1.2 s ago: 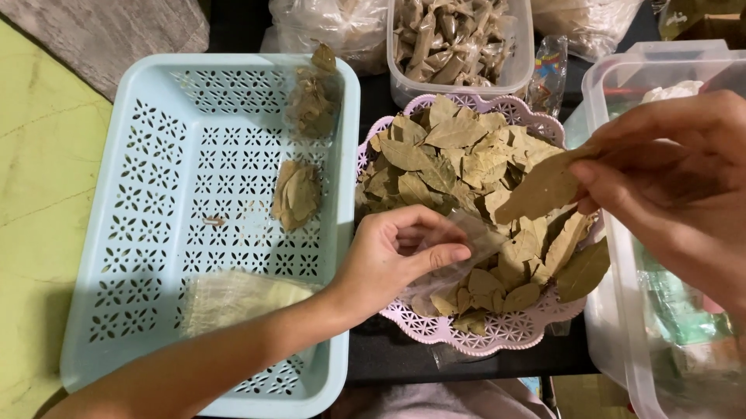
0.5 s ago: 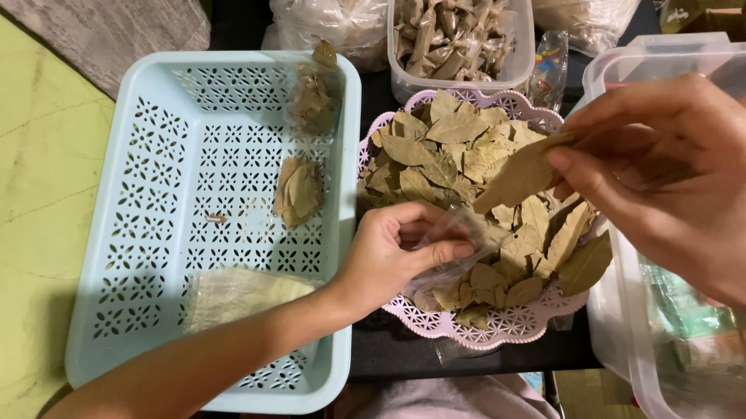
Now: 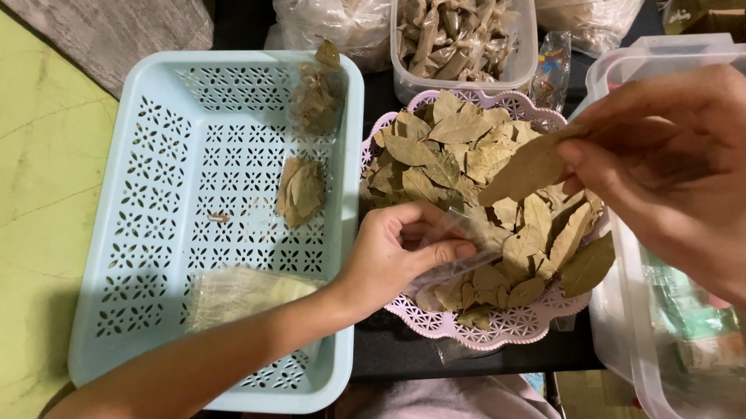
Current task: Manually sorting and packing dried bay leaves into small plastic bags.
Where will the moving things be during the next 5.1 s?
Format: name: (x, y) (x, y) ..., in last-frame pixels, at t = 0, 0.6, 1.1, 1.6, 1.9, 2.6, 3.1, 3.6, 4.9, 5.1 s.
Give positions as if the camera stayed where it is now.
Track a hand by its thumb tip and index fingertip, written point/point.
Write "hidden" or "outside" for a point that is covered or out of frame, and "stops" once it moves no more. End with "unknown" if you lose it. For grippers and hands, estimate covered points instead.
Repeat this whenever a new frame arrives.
small clear plastic bag: (452, 254) (451, 259) (450, 260) (444, 263) (441, 265) (452, 255) (449, 243) (452, 237) (446, 250) (444, 254)
long dried bay leaf: (527, 169) (531, 199) (522, 209) (461, 224) (446, 254) (447, 263) (442, 261) (443, 262) hidden hidden
small dried bay leaf: hidden hidden hidden hidden hidden hidden hidden (490, 166) (482, 195) (457, 208)
left hand: (464, 254)/(463, 233) (463, 249)/(464, 239) (463, 257)/(464, 244) (459, 248)/(458, 231) (452, 243)/(459, 224) (462, 249)/(457, 232) (455, 235)/(450, 214) (457, 239)/(451, 222) (457, 249)/(451, 219) (459, 243)/(453, 213)
right hand: (575, 151)/(602, 108) (566, 189)/(575, 150) (562, 203)/(562, 165) (490, 209)/(484, 195) (477, 235)/(461, 225) (528, 192)/(505, 186) (522, 234)/(496, 202) (506, 181)/(488, 146) (485, 182)/(469, 175) (473, 190)/(445, 172)

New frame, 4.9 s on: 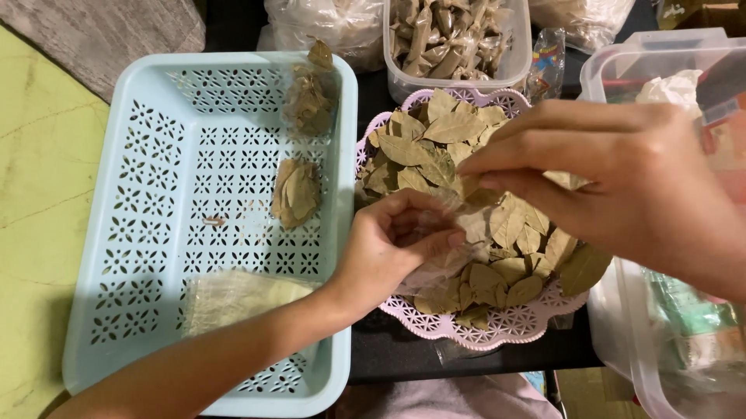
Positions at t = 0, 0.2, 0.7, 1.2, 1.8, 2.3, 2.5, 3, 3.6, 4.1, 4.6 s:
small dried bay leaf: (478, 191) (453, 205) (438, 219) (441, 240) hidden hidden hidden hidden hidden hidden hidden
left hand: (454, 245)/(448, 216) (456, 240)/(450, 210) (453, 236)/(449, 209) (450, 233)/(448, 209) stops
right hand: (480, 178)/(465, 171) (469, 186)/(440, 169) (462, 211)/(444, 196) (480, 202)/(453, 187) (473, 303)/(465, 254) (504, 260)/(486, 217) (480, 282)/(468, 246) (521, 200)/(523, 176) (495, 266)/(481, 190) (488, 263)/(473, 241) (511, 214)/(500, 195)

